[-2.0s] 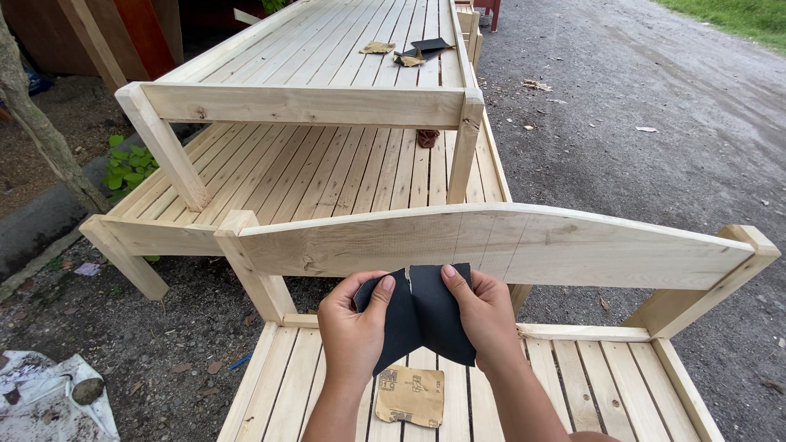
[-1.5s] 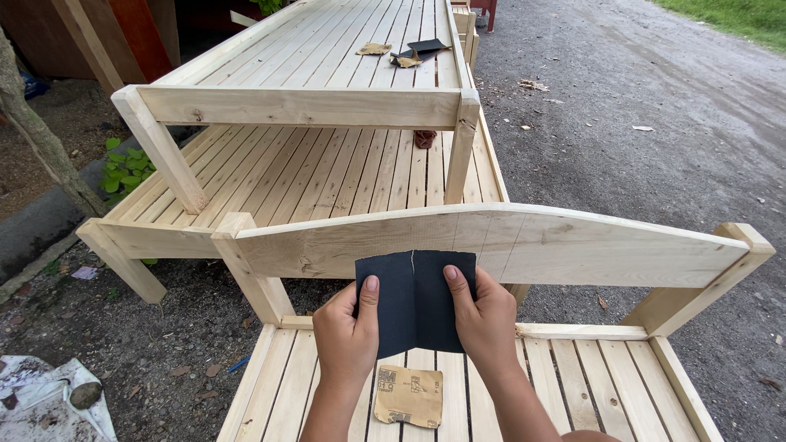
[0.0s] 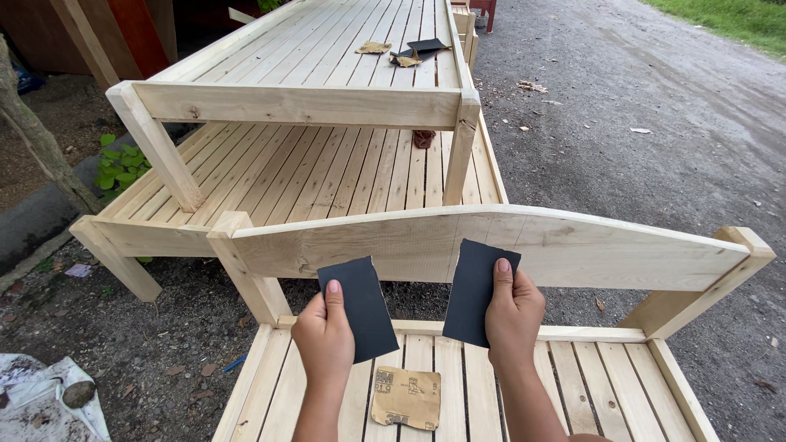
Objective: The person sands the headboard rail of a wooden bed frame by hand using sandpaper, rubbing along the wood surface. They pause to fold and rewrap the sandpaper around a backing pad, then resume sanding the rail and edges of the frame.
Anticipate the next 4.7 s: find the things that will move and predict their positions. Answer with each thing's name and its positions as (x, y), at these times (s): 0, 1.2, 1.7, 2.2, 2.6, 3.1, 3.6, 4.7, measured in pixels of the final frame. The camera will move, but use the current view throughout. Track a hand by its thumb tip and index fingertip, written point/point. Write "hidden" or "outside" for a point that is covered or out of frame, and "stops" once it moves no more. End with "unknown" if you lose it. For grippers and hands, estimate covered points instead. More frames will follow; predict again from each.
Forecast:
black sandpaper piece with tan backing: (479, 292) (469, 217) (463, 223) (480, 224) (460, 222) (514, 221) (500, 205) (488, 228)
left hand: (334, 283)/(345, 316) (422, 208)/(416, 199) (427, 208)/(423, 206) (417, 211)/(416, 202) (415, 212)/(411, 201) (415, 212)/(413, 202) (413, 213)/(414, 211) (439, 211)/(432, 210)
right hand: (504, 261)/(483, 276) (478, 217)/(478, 215) (472, 233)/(468, 196) (487, 226)/(482, 198) (469, 231)/(465, 198) (509, 219)/(501, 190) (508, 222)/(496, 213) (504, 242)/(497, 199)

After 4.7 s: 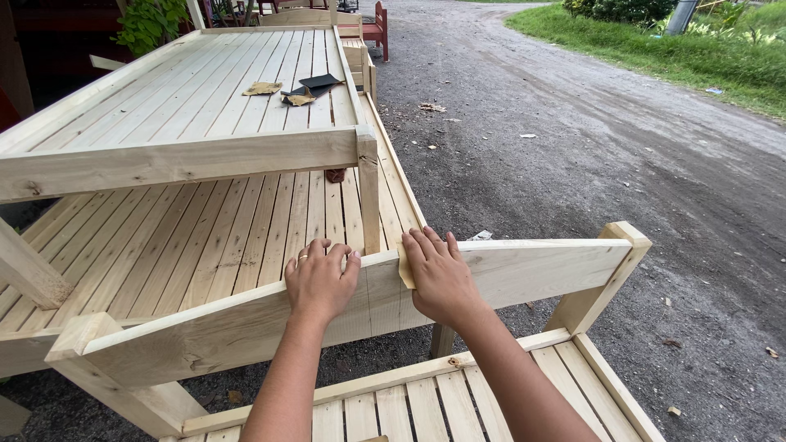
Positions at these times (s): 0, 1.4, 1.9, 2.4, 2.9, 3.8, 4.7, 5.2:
black sandpaper piece with tan backing: (407, 264) (388, 245) (380, 256) (365, 260) (451, 245) (425, 227) (451, 252) (417, 252)
left hand: (353, 255)/(347, 254) (355, 254)/(347, 258) (343, 249)/(339, 271) (338, 251)/(334, 281) stops
right hand: (424, 275)/(409, 232) (404, 267)/(397, 242) (404, 274)/(395, 250) (389, 274)/(381, 253) (458, 254)/(453, 235) (434, 244)/(436, 252) (461, 267)/(456, 239) (427, 268)/(418, 246)

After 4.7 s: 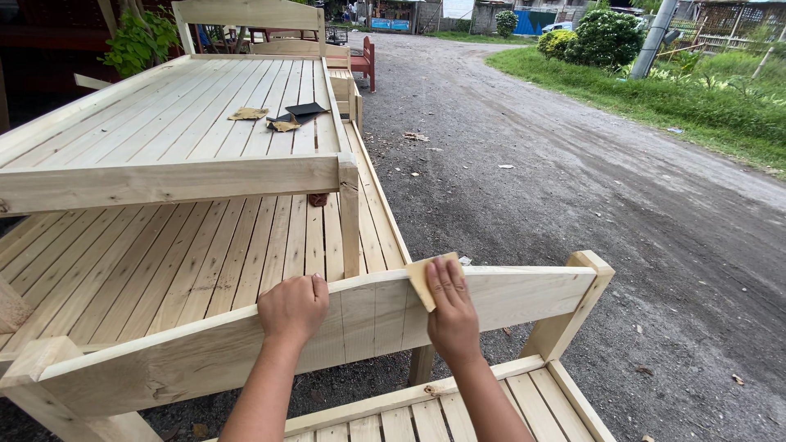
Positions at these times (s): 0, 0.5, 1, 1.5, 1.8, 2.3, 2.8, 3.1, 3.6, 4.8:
black sandpaper piece with tan backing: (427, 277) (393, 277) (355, 279) (279, 302) (379, 277) (327, 296) (390, 263) (357, 265) (279, 304) (256, 316)
left hand: (315, 276)/(312, 302) (315, 275)/(313, 303) (308, 276)/(306, 285) (217, 306)/(222, 306) (221, 308)/(225, 314) (221, 307)/(226, 308) (224, 307)/(230, 317) (225, 308)/(232, 316) (225, 305)/(230, 311) (222, 305)/(226, 309)
right hand: (438, 293)/(433, 265) (404, 293)/(395, 271) (369, 297)/(364, 275) (298, 315)/(297, 286) (392, 295)/(385, 273) (334, 315)/(325, 287) (371, 284)/(369, 267) (359, 284)/(362, 272) (291, 315)/(285, 288) (276, 334)/(270, 304)

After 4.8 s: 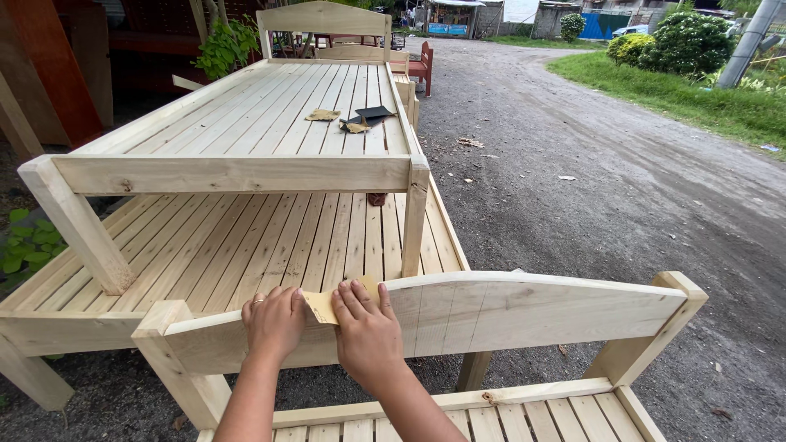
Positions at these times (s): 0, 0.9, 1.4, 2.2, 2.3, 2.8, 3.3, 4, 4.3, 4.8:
black sandpaper piece with tan backing: (329, 303) (446, 279) (426, 263) (353, 291) (352, 293) (332, 280) (328, 302) (301, 278) (275, 266) (289, 317)
left hand: (298, 290)/(299, 294) (297, 291)/(301, 300) (298, 292)/(300, 303) (303, 290)/(303, 298) (303, 291)/(303, 298) (304, 289)/(303, 299) (303, 296)/(303, 298) (284, 306)/(278, 269) (278, 269)/(282, 265) (330, 315)/(334, 285)
right hand: (346, 322)/(342, 293) (443, 291)/(445, 264) (430, 285)/(429, 269) (360, 306)/(361, 277) (355, 308)/(356, 279) (338, 303)/(339, 285) (338, 322)/(338, 291) (315, 299)/(318, 296) (300, 269)/(298, 272) (357, 295)/(356, 283)

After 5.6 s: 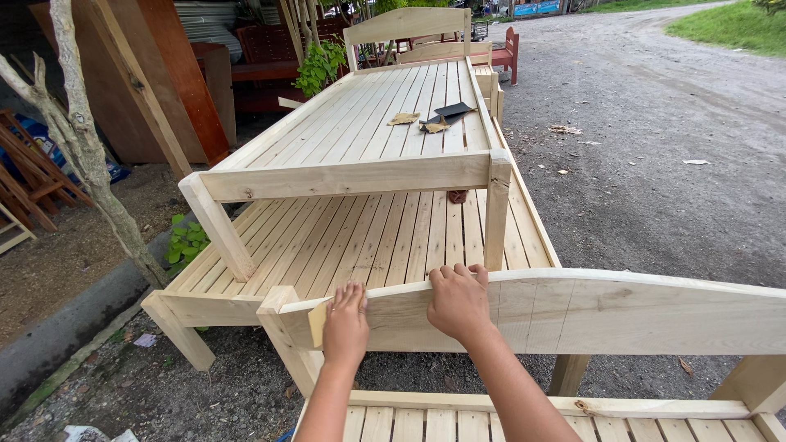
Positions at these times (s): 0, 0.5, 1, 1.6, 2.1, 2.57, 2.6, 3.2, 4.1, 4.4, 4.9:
black sandpaper piece with tan backing: (323, 322) (321, 326) (333, 323) (369, 306) (317, 324) (314, 327) (312, 323) (383, 306) (562, 232) (567, 265) (692, 281)
left hand: (364, 299)/(363, 281) (357, 310)/(346, 283) (366, 311)/(354, 281) (401, 303)/(402, 279) (347, 310)/(349, 288) (339, 315)/(336, 293) (343, 317)/(340, 294) (419, 296)/(418, 270) (564, 218)/(554, 215) (532, 233)/(528, 225) (558, 254)/(546, 245)
right hand: (444, 298)/(436, 279) (444, 298)/(436, 281) (450, 298)/(440, 281) (430, 294)/(427, 281) (405, 305)/(403, 292) (402, 314)/(398, 292) (402, 313)/(397, 291) (479, 286)/(462, 249) (541, 243)/(539, 238) (582, 272)/(568, 250) (694, 293)/(693, 272)

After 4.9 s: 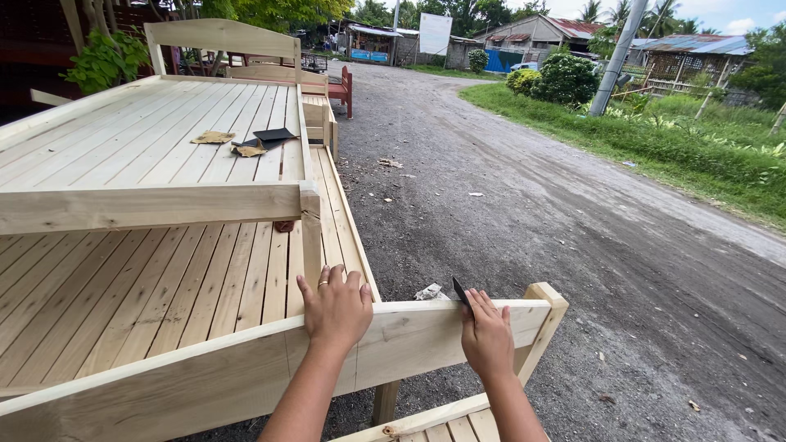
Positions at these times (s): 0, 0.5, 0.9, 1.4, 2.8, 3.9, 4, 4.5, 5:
black sandpaper piece with tan backing: (463, 296) (488, 297) (444, 296) (425, 298) (397, 296) (395, 310) (445, 304) stops
left hand: (363, 285)/(353, 276) (348, 294)/(349, 290) (344, 296)/(342, 293) (343, 297)/(337, 297) (346, 294)/(339, 295) (342, 299)/(337, 299) (343, 295)/(336, 299) (343, 295)/(337, 299) (344, 299)/(336, 285)
right hand: (464, 306)/(464, 289) (485, 303)/(484, 290) (448, 309)/(443, 292) (431, 313)/(425, 296) (401, 302)/(400, 289) (399, 327)/(396, 302) (447, 317)/(444, 293) (443, 319)/(438, 297) (447, 321)/(441, 301)

